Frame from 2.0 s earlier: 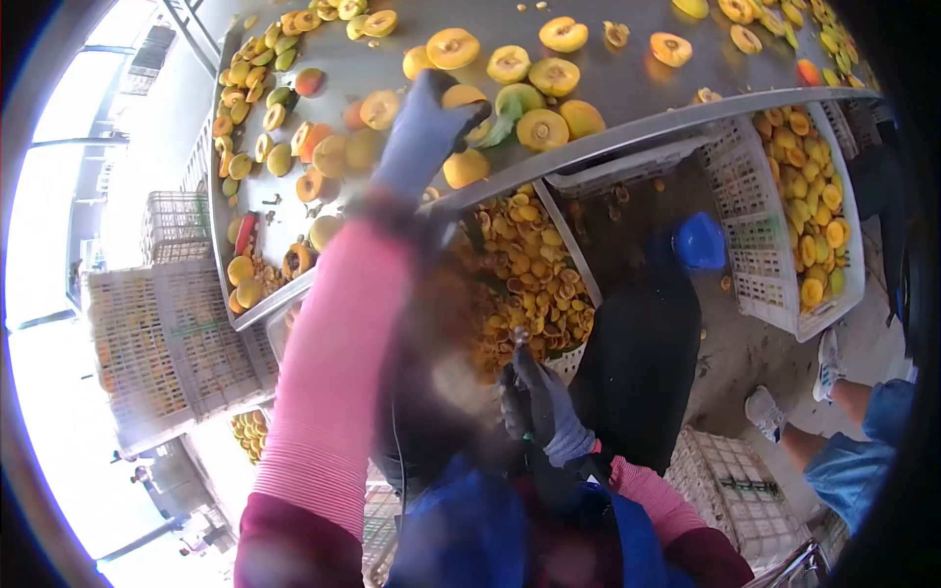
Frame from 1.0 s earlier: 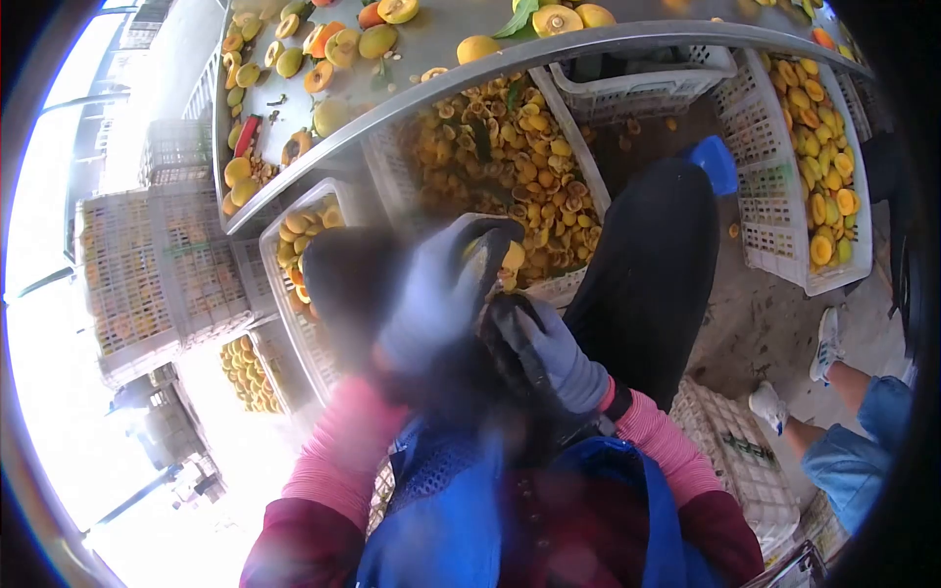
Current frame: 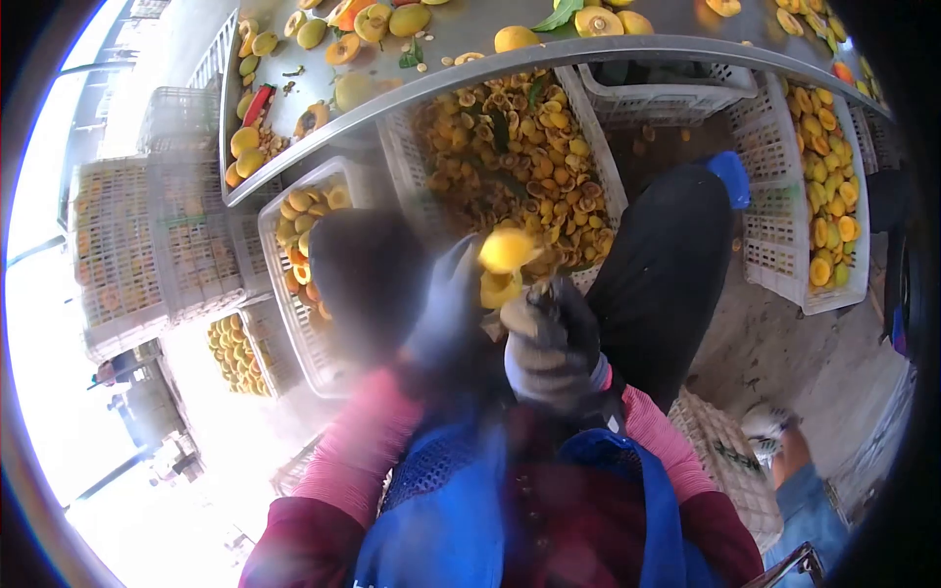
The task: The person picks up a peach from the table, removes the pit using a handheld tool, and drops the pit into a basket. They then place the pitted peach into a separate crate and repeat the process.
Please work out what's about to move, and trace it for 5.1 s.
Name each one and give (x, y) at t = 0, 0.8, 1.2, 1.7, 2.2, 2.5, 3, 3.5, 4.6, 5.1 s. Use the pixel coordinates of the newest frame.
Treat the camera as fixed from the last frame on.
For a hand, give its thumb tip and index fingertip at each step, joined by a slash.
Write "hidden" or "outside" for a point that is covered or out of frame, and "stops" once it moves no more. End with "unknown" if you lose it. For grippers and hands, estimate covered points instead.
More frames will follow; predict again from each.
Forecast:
metal pitting tool: (535, 294) (530, 233) (567, 208) (535, 256) (526, 283) (529, 279) (536, 245) (540, 217) (524, 271) (513, 289)
orange-yellow peach half: (516, 40) (519, 32) (516, 89) (530, 223) (531, 250) (488, 253) hidden hidden hidden hidden
large yellow peach half: (598, 24) (598, 24) (598, 24) (598, 24) (598, 24) (598, 24) (598, 24) (559, 28) (517, 237) (513, 242)
left hand: (491, 281)/(483, 245) (532, 40)/(494, 24) (501, 65)/(513, 61) (510, 199)/(523, 190) (530, 232)/(543, 222) (453, 229)/(480, 233) (375, 119)/(357, 100) (563, 27)/outside (501, 228)/(509, 206) (510, 236)/(522, 214)
right hand: (557, 271)/(555, 338) (522, 271)/(515, 281) (569, 234)/(543, 247) (524, 275)/(542, 241) (534, 282)/(513, 322) (535, 267)/(534, 319) (526, 246)/(502, 276) (549, 225)/(527, 261) (519, 288)/(516, 265) (529, 280)/(515, 312)

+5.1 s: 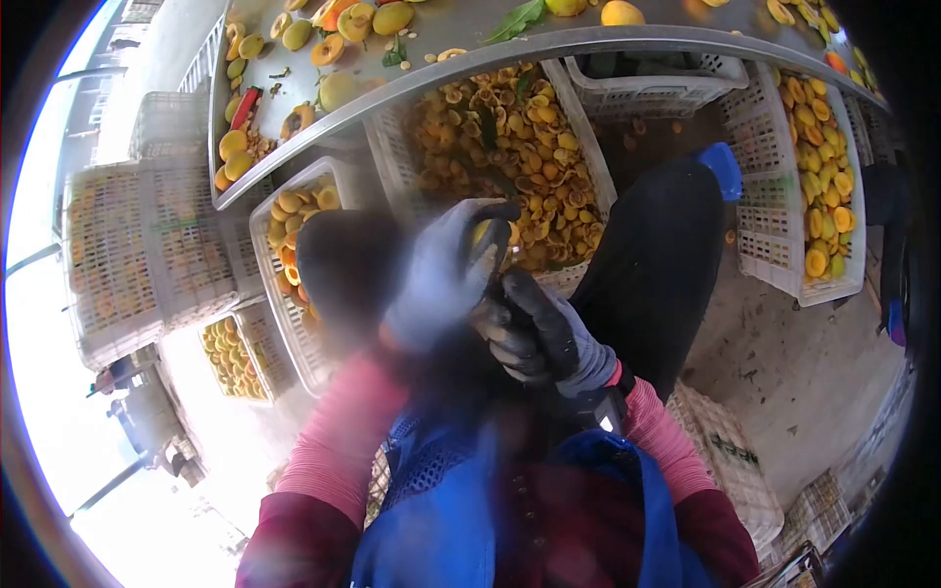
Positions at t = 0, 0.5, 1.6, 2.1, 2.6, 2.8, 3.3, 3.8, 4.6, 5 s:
metal pitting tool: (497, 287) (490, 298) hidden hidden hidden (566, 215) (500, 218) (516, 253) (478, 293) (482, 290)
large yellow peach half: (497, 238) (496, 259) hidden hidden hidden hidden hidden hidden hidden hidden
golden peach half: outside outside outside outside (507, 13) (508, 144) (450, 259) (457, 261) (463, 261) (477, 261)
left hand: (492, 232)/(505, 210) (492, 246)/(504, 231) (270, 268)/(245, 261) outside (519, 25)/outside (523, 162)/(529, 67) (451, 286)/(439, 221) (430, 255)/(431, 241) (455, 282)/(430, 237) (453, 266)/(446, 241)
right hand: (513, 277)/(499, 310) (514, 280)/(506, 321) (508, 283)/(488, 309) (541, 232)/(523, 264) (539, 240)/(522, 267) (545, 270)/(522, 243) (476, 272)/(468, 249) (484, 278)/(489, 257) (468, 311)/(478, 277) (477, 314)/(479, 287)

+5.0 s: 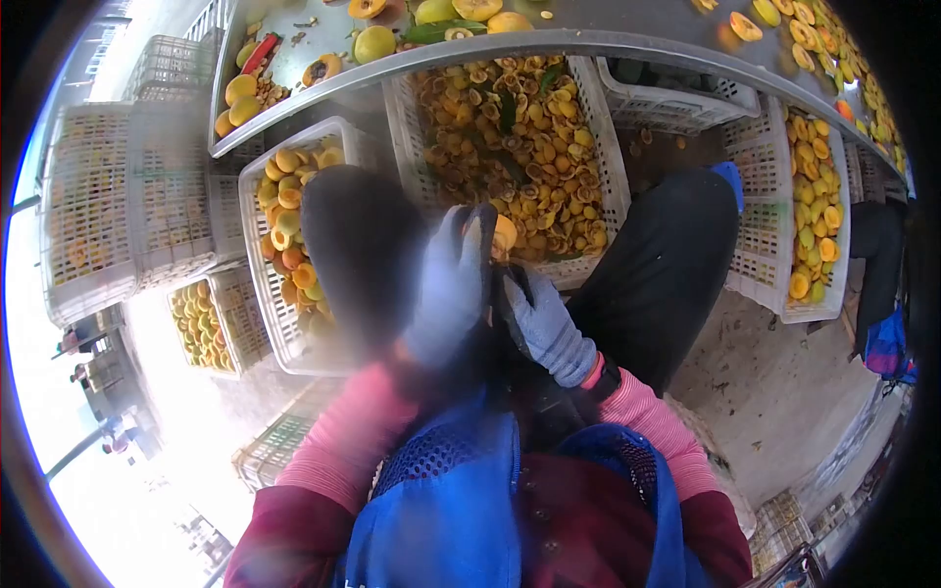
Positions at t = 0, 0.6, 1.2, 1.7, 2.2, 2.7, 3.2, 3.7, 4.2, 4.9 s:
metal pitting tool: (504, 266) (539, 287) (525, 217) (600, 193) (565, 204) (532, 256) (504, 282) (504, 224) (543, 174) (510, 71)
pale yellow peach half: outside outside outside (584, 12) (542, 176) (531, 224) (507, 246) (263, 185) hidden hidden
yellow-green peach half: (373, 44) (373, 44) (373, 44) (373, 44) (373, 44) (373, 44) (373, 44) (373, 44) (420, 26) (478, 129)
left hand: (481, 236)/(474, 211) (490, 241)/(488, 221) (455, 28)/(431, 33) (602, 31)/(585, 0) (544, 154)/(542, 146) (523, 195)/(531, 192) (501, 236)/(506, 215) (282, 171)/(271, 157) (430, 25)/(427, 13) (458, 147)/(464, 77)
right hand: (497, 290)/(500, 263) (550, 257)/(538, 315) (533, 221)/(512, 252) (575, 216)/(556, 224) (556, 239)/(561, 210) (519, 286)/(520, 260) (522, 261)/(510, 309) (517, 234)/(502, 268) (543, 190)/(514, 209) (519, 98)/(479, 102)

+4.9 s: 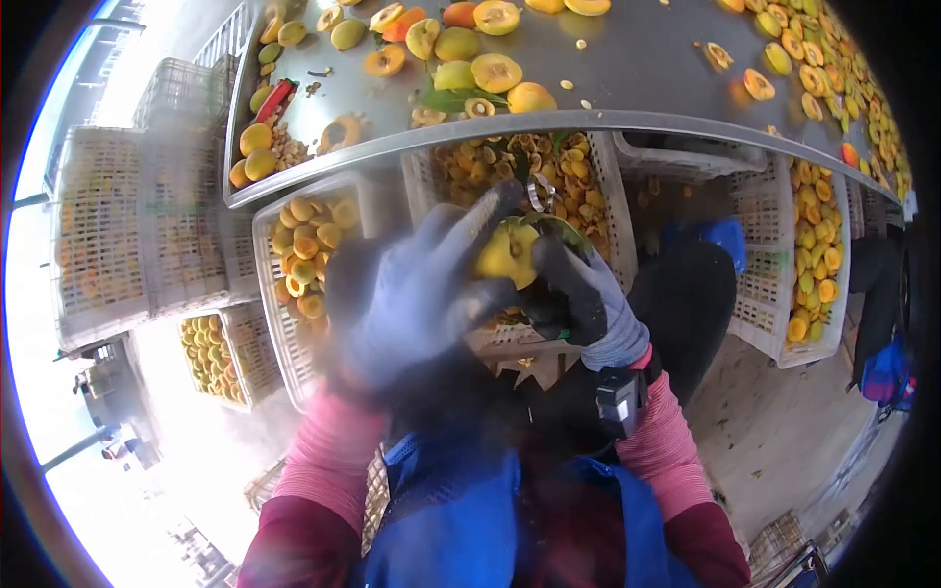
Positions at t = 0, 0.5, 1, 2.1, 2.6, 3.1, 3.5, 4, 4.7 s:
metal pitting tool: (541, 197) (426, 205) (498, 78) (520, 326) (536, 310) (531, 345) (539, 345) (536, 342) (527, 382)
yellow-green peach half: (507, 253) (434, 217) (431, 192) (507, 301) (499, 313) (524, 309) (540, 321) (535, 329) (520, 337)
left hand: (488, 269)/(495, 196) (439, 201)/(430, 164) (390, 181)/(422, 177) (477, 283)/(503, 264) (517, 326)/(517, 294) (524, 315)/(507, 278) (522, 307)/(532, 280) (536, 314)/(542, 291) (532, 347)/(543, 314)
right hand: (549, 235)/(509, 222) (443, 247)/(438, 177) (492, 135)/(491, 114) (517, 351)/(530, 323) (551, 338)/(561, 296) (532, 366)/(544, 337) (532, 369)/(547, 334) (532, 377)/(533, 346) (541, 362)/(540, 408)

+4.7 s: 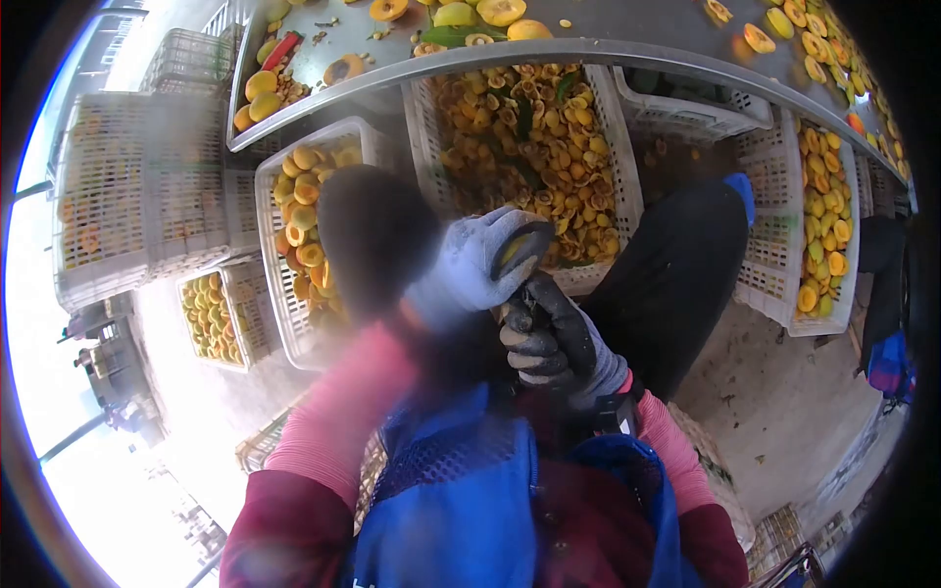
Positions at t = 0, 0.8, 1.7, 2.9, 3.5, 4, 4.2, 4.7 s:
metal pitting tool: (525, 298) (525, 294) (538, 304) (529, 152) (515, 211) (521, 251) (523, 253) (540, 228)
yellow-green peach half: (518, 250) (530, 256) (482, 254) hidden hidden hidden hidden hidden
ripe orange peach half: (344, 71) (344, 71) (344, 71) (464, 94) (514, 172) (529, 215) (537, 226) (476, 185)
left hand: (529, 258)/(541, 225) (533, 230)/(552, 231) (495, 253)/(476, 218) (464, 83)/(450, 77) (492, 155)/(506, 145) (521, 191)/(533, 191) (528, 193)/(548, 202) (437, 170)/(468, 157)
right hand: (540, 279)/(538, 326) (543, 275)/(524, 324) (565, 269)/(547, 311) (534, 178)/(504, 180) (507, 238)/(512, 206) (511, 270)/(508, 249) (522, 258)/(498, 281) (544, 259)/(527, 250)

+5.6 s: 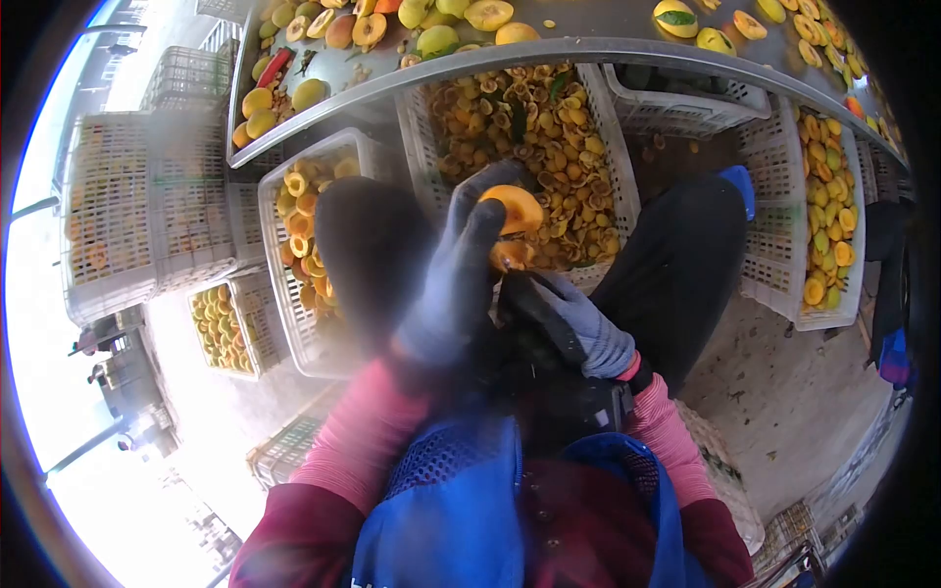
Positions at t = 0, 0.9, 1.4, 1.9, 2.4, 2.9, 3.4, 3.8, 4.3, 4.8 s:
metal pitting tool: (510, 266) (531, 280) (523, 241) (519, 258) (483, 262) (448, 265) (442, 269) (436, 272) hidden hidden
ripe orange peach half: (510, 212) (480, 204) (505, 205) (535, 222) (508, 187) (429, 226) (347, 273) (334, 246) (394, 262) hidden
left hand: (489, 198)/(506, 171) (470, 203)/(483, 196) (482, 199)/(495, 179) (522, 213)/(523, 188) (481, 175)/(500, 154) (268, 305)/(281, 300) (376, 265)/(376, 221) (356, 243)/(368, 215) (392, 236)/(418, 206) (471, 275)/(480, 253)
right hand: (520, 291)/(498, 287) (542, 285)/(527, 323) (534, 267)/(530, 246) (521, 283)/(512, 261) (538, 251)/(561, 242) (454, 308)/(458, 281) (497, 268)/(513, 246) (447, 301)/(451, 267) (500, 264)/(519, 242) (514, 322)/(495, 327)

